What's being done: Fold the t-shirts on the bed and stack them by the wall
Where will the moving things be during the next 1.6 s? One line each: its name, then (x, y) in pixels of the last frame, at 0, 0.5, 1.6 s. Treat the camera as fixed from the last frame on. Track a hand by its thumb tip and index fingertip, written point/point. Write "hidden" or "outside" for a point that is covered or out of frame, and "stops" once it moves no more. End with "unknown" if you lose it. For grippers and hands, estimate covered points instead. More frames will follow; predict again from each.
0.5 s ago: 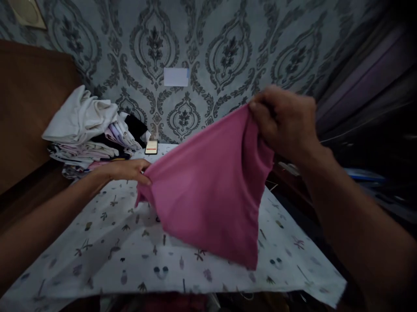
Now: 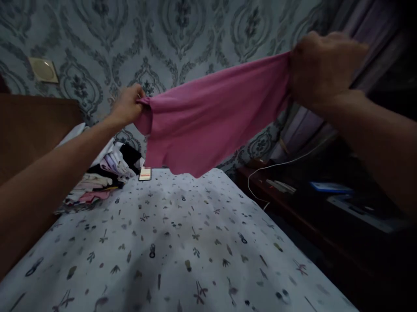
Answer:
pink t-shirt with yellow smiley print: (208, 117) (200, 231) (188, 243)
left hand: (144, 105)/(146, 102) (141, 191)/(144, 187) unknown
right hand: (291, 54)/(307, 86) (217, 305)/outside (245, 282)/(244, 282)

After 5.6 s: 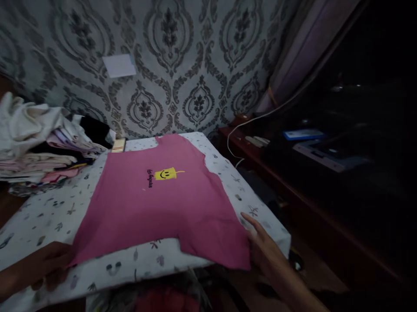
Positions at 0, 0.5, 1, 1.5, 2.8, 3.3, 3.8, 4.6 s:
pink t-shirt with yellow smiley print: (163, 195) (163, 205) (159, 206) (164, 195) (161, 192) (154, 195) (154, 204) (161, 208)
right hand: (243, 223)/(238, 213) (256, 247)/(245, 240) (224, 188)/(230, 197) (222, 176)/(222, 173) (174, 129)/(174, 129) (198, 172)/(195, 171) (201, 151)/(201, 156) (186, 155)/(185, 150)

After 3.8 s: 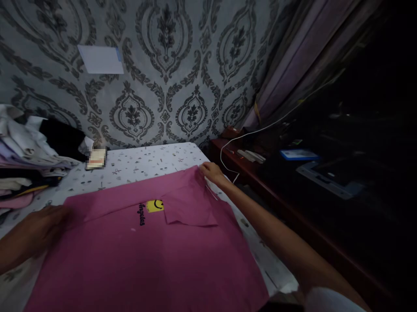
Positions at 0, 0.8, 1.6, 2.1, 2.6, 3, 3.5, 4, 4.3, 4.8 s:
pink t-shirt with yellow smiley print: (147, 243) (156, 246) (143, 249) (139, 252) (150, 246) (157, 229) (161, 222) stops
left hand: (68, 215)/(75, 213) (117, 199)/(117, 189) (86, 209)/(83, 196) (108, 213)/(110, 196) unknown
right hand: (200, 168)/(198, 173) (182, 173)/(179, 166) (183, 194)/(180, 182) (204, 239)/(196, 218) (217, 230)/(210, 224) (204, 172)/(201, 169) (204, 173)/(203, 170) (199, 167)/(196, 166) (199, 164)/(197, 165) (200, 166)/(198, 162)

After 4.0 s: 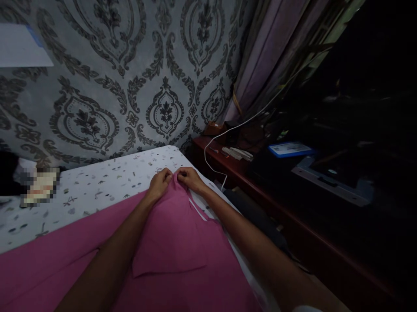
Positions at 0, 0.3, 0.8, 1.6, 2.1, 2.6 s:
pink t-shirt with yellow smiley print: (134, 264) (132, 267) (134, 266) (135, 266) (130, 293) outside
left hand: (171, 176)/(172, 178) (175, 176)/(174, 177) (176, 178)/(174, 179) (174, 178)/(173, 178) (156, 189)/(155, 178) outside
right hand: (178, 177)/(175, 176) (177, 173)/(176, 175) (178, 177)/(176, 171) (189, 181)/(183, 177) (168, 196)/(168, 182) (176, 202)/(176, 187)

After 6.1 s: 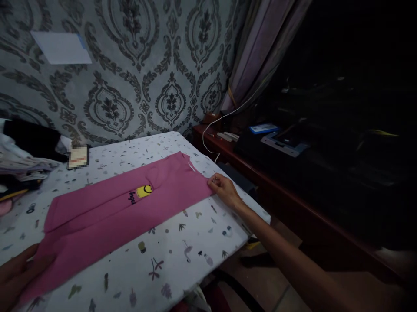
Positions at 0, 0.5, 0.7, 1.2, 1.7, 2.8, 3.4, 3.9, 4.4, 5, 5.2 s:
pink t-shirt with yellow smiley print: (130, 206) (136, 203) (143, 200) (141, 202) (138, 204) (124, 210) (128, 202) (139, 204) (143, 200) (145, 202) (140, 202)
right hand: (208, 182)/(210, 184) (175, 175)/(171, 171) (161, 175)/(161, 167) (163, 174)/(163, 167) (128, 193)/(126, 182) (111, 195)/(112, 197) (194, 168)/(192, 162) (213, 192)/(215, 193) (216, 191)/(218, 193) (54, 291)/(56, 280) (54, 280)/(45, 275)

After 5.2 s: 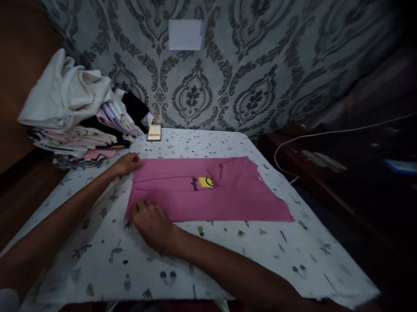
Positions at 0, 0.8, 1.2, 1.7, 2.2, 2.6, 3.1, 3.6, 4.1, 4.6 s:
pink t-shirt with yellow smiley print: (203, 191) (236, 191) (235, 191) (231, 189) (231, 190) stops
left hand: (142, 164)/(139, 163) (224, 159)/(220, 160) (222, 160)/(221, 154) (211, 181)/(209, 168) (190, 157)/(189, 158) (190, 153)/(188, 157) (193, 221)/(197, 222) (187, 229)/(199, 218) (182, 225)/(189, 222) (167, 238)/(188, 224)
right hand: (141, 220)/(135, 212) (241, 213)/(242, 211) (246, 211)/(237, 199) (211, 167)/(210, 161) (205, 166)/(207, 159) (204, 166)/(206, 159) (201, 171)/(198, 166) (195, 180)/(194, 169) stops

